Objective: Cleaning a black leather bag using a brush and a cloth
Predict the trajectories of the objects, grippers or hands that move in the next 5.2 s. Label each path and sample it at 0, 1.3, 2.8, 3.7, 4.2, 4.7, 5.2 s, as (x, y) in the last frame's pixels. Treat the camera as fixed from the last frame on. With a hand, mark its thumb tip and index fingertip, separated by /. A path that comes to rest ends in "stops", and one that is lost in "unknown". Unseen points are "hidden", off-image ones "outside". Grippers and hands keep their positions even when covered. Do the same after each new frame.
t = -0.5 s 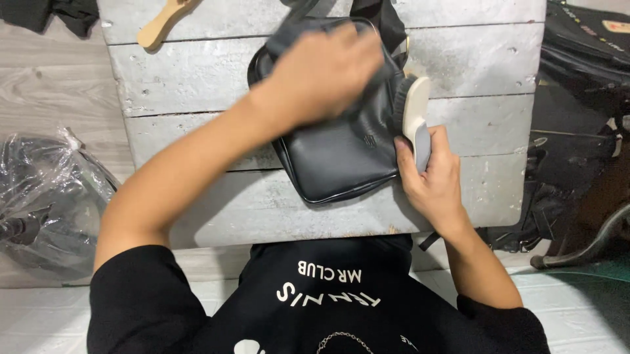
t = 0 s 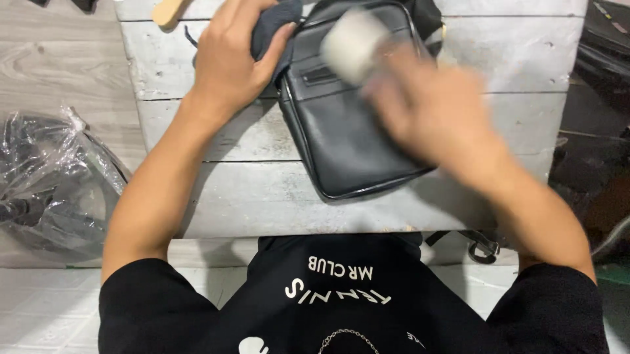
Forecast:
black leather bag: (358, 100) (354, 106) (355, 106) (354, 109) (354, 110) stops
white brush with grey handle: (369, 61) (350, 144) (352, 154) (365, 137) (408, 113) (401, 59) (397, 54)
dark blue-grey cloth: (273, 34) (274, 38) (277, 37) (279, 38) (282, 38) (333, 105) (369, 159)
left hand: (287, 24)/(275, 8) (311, 38)/(275, 15) (312, 39)/(276, 19) (315, 42)/(280, 17) (316, 42)/(281, 17) (365, 106)/(339, 96) (378, 157)/(378, 155)
right hand: (374, 88)/(381, 56) (369, 160)/(343, 123) (366, 172)/(344, 139) (373, 155)/(362, 119) (414, 129)/(405, 98) (404, 82)/(411, 42) (399, 79)/(410, 38)

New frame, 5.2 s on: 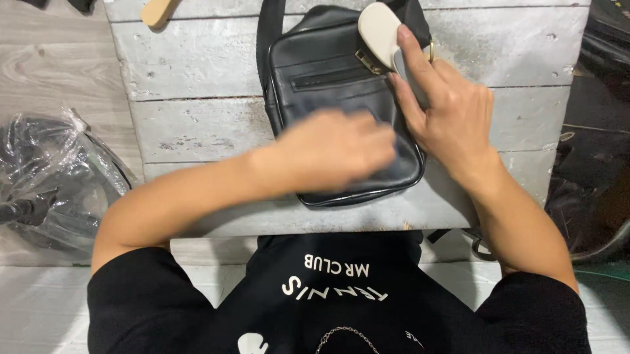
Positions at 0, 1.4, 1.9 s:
white brush with grey handle: (392, 49) (373, 44) (409, 58)
dark blue-grey cloth: (364, 157) (261, 34) (272, 39)
left hand: (374, 156)/(374, 154) (282, 10)/outside (295, 18)/(277, 5)
right hand: (395, 75)/(405, 32) (383, 60)/(377, 25) (415, 74)/(410, 41)

